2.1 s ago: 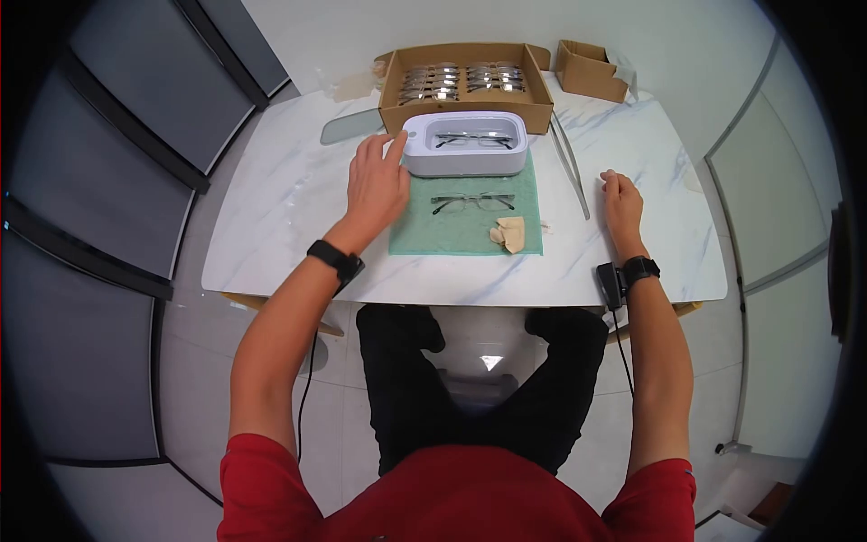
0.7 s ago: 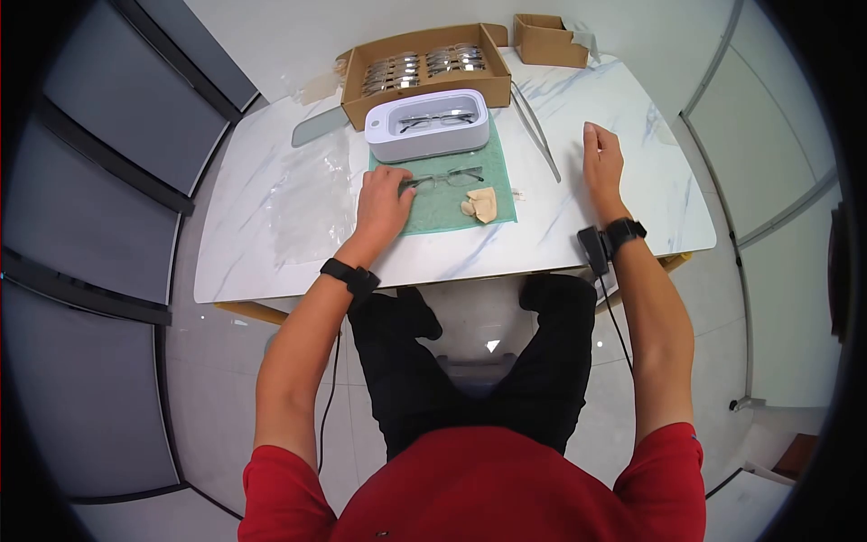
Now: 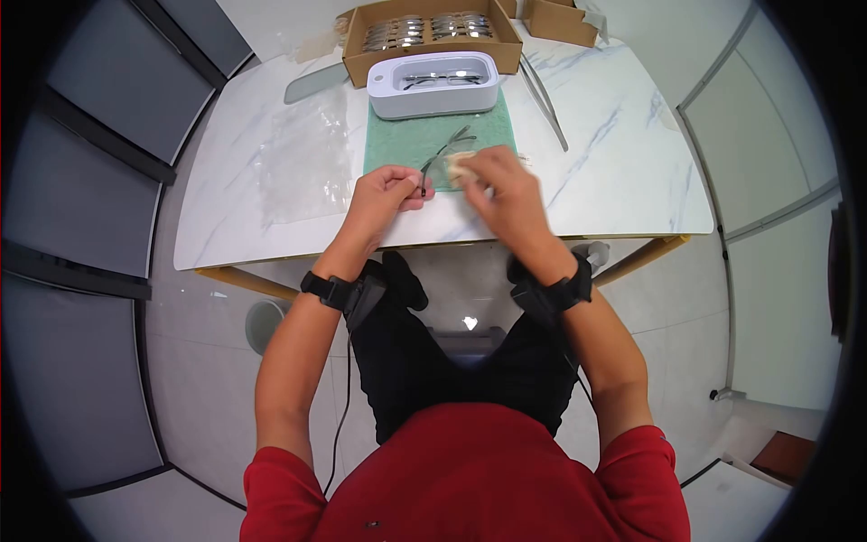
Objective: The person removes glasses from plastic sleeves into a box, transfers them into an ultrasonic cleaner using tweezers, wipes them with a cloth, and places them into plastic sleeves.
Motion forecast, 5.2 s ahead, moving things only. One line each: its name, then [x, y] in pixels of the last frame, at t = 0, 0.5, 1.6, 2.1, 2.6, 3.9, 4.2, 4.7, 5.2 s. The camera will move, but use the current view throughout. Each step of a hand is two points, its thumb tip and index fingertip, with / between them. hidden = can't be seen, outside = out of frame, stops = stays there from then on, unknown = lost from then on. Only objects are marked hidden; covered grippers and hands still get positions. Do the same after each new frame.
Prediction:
thin dark-framed glasses: [443, 153] [453, 152] [479, 173] [478, 175] [420, 153] [441, 179] [405, 201] [362, 231] [352, 232]
small beige wiping cloth: [461, 169] [455, 168] [512, 155] [502, 167] [490, 152] [499, 151] stops
clear plastic sleeve: hidden hidden hidden hidden hidden hidden [291, 210] [301, 221] [315, 228]
left hand: [413, 177]/[419, 178] [430, 194]/[434, 193] [444, 207]/[448, 206] [443, 209]/[450, 211] [383, 166]/[383, 167] [340, 201]/[322, 212] [328, 216]/[320, 224] [332, 231]/[327, 237] [361, 240]/[353, 247]
right hand: [466, 184]/[462, 170] [463, 183]/[457, 168] [508, 174]/[503, 155] [509, 169]/[498, 160] [496, 157]/[496, 145] [489, 189]/[486, 180] [456, 212]/[455, 202] [408, 240]/[406, 228] [398, 251]/[392, 235]

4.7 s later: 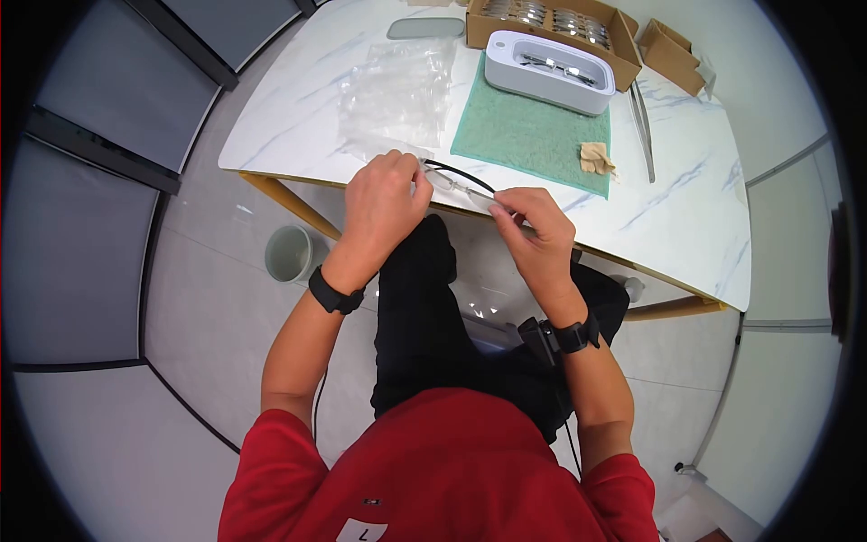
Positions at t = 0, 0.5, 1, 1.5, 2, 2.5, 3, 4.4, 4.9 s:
thin dark-framed glasses: [459, 183] [445, 181] [486, 176] [513, 201] [582, 202] [694, 144] [675, 90] [666, 71] [666, 71]
clear plastic sleeve: [393, 150] [414, 162] [486, 179] [510, 203] [586, 203] [695, 145] [676, 89] [667, 71] [667, 71]
left hand: [416, 174]/[408, 178] [449, 192]/[439, 196] [494, 210]/[483, 199] [464, 184]/[470, 180] [525, 192]/[524, 179] [484, 171]/[481, 132] [493, 171]/[476, 145] [480, 167]/[473, 149] [479, 169]/[468, 155]
right hand: [497, 209]/[501, 196] [481, 217]/[480, 199] [516, 201]/[525, 189] [564, 212]/[562, 202] [627, 211]/[625, 193] [722, 156]/[720, 157] [697, 101]/[697, 103] [635, 83]/[639, 82] [652, 144]/[661, 136]

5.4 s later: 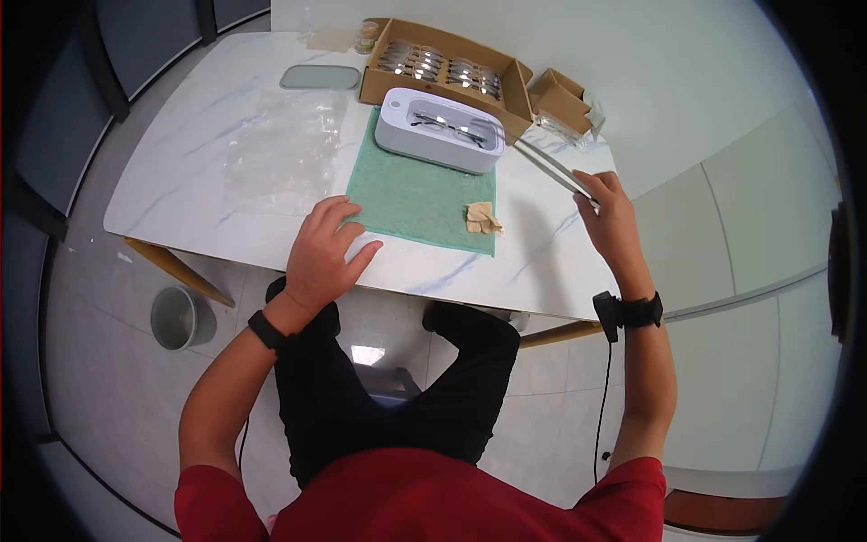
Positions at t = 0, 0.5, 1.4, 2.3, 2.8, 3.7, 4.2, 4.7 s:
thin dark-framed glasses: [450, 127] [449, 128] [418, 175] [413, 192] stops
thin dark-framed glasses: [473, 85] [473, 85] [473, 85] [473, 85] [474, 88] [452, 127] stops
long metal tweezers: [545, 163] [510, 142] [500, 194] [523, 90] [526, 93] [532, 147] [564, 140] [536, 170]
right hand: [579, 198]/[577, 176] [560, 165]/[552, 150] [562, 225]/[551, 205] [551, 108]/[547, 104] [560, 112]/[553, 106] [578, 175]/[572, 159] [587, 172]/[587, 153] [533, 190]/[543, 188]

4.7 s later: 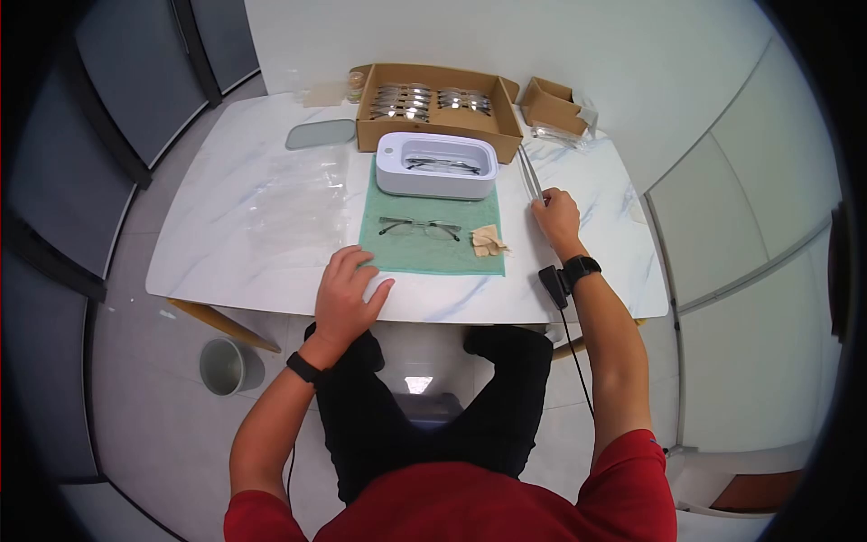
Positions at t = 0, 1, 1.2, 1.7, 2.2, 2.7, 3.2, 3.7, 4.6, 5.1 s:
thin dark-framed glasses: [420, 228] [420, 228] [420, 228] [423, 228] [413, 216] [440, 216] [437, 235] [445, 245] [420, 268] [434, 259]
small beige wiping cloth: [488, 241] [488, 241] [488, 241] [488, 241] [483, 241] [424, 243] [497, 220] [466, 243] [474, 229] [474, 229]
left hand: [387, 283]/[375, 275] [377, 173]/[386, 153] [377, 173]/[387, 152] [385, 231]/[394, 217] [384, 241]/[381, 236] [413, 259]/[416, 259] [407, 274]/[411, 274] [418, 281]/[422, 282] [387, 289]/[387, 283] [342, 255]/[324, 261]
right hand: [536, 203]/[546, 198] [556, 206]/[556, 206] [557, 206]/[557, 204] [563, 202]/[563, 199] [490, 250]/[486, 238] [438, 258]/[432, 243] [498, 226]/[497, 218] [468, 253]/[458, 241] [461, 256]/[454, 246] [479, 268]/[474, 261]

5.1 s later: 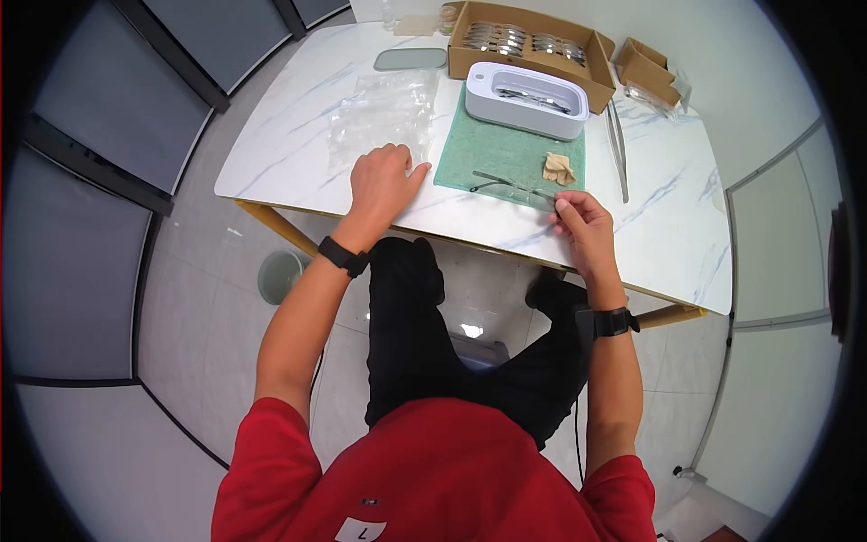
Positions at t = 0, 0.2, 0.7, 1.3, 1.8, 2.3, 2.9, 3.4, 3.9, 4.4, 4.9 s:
thin dark-framed glasses: [515, 190] [512, 190] [457, 195] [446, 199] [469, 203] [483, 210] [636, 167] [650, 123] [650, 120] [651, 112] [651, 112]
long metal tweezers: [618, 149] [618, 149] [618, 149] [618, 149] [618, 149] [618, 149] [618, 149] [618, 149] [618, 149] [618, 149] [639, 158]
clear plastic sleeve: [377, 152] [376, 153] [380, 166] [417, 185] [462, 207] [480, 210] [646, 168] [651, 120] [650, 119] [652, 112] [652, 112]
left hand: [421, 168]/[402, 170] [414, 170]/[402, 174] [410, 185]/[404, 189] [445, 214]/[438, 214] [446, 213]/[432, 192] [435, 203]/[439, 201] [471, 193]/[470, 179] [462, 187]/[464, 185] stops
right hand: [559, 203]/[555, 197] [557, 207]/[553, 199] [493, 224]/[499, 216] [468, 219]/[469, 212] [495, 213]/[500, 202] [544, 209]/[540, 197] [676, 175]/[673, 170] [674, 125]/[676, 126] [672, 120]/[682, 125] [625, 145]/[639, 138] [644, 177]/[652, 171]

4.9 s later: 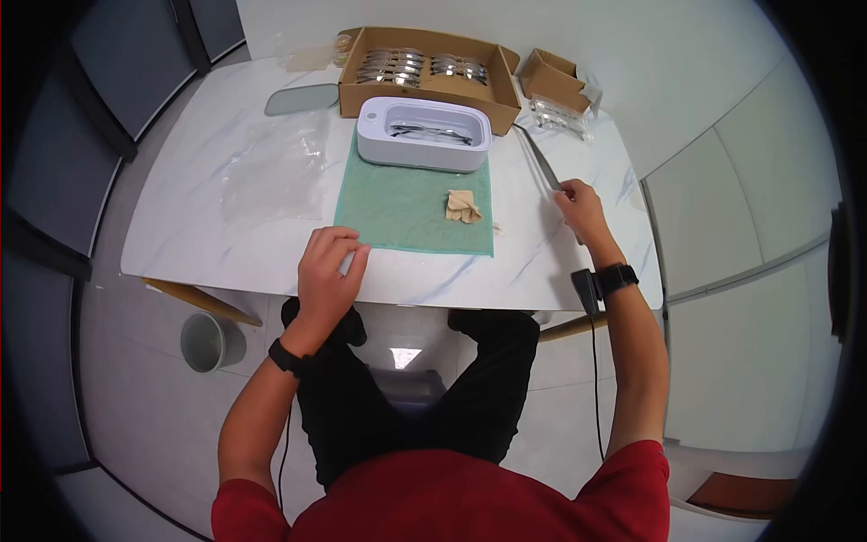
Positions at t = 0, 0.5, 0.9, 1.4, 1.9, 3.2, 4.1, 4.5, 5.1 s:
thin dark-framed glasses: [431, 133] [431, 133] [430, 132] [432, 120] [426, 96] [408, 185] [413, 198] stops
long metal tweezers: [549, 176] [515, 156] [494, 147] [503, 137] [530, 151] [494, 196] [560, 120] [502, 75] [497, 77]
right hand: [556, 195]/[564, 187] [564, 193]/[563, 173] [537, 171]/[535, 157] [549, 164]/[543, 151] [587, 206]/[584, 181] [544, 217]/[535, 200] [592, 160]/[586, 137] [534, 86]/[532, 85] [533, 89]/[527, 86]

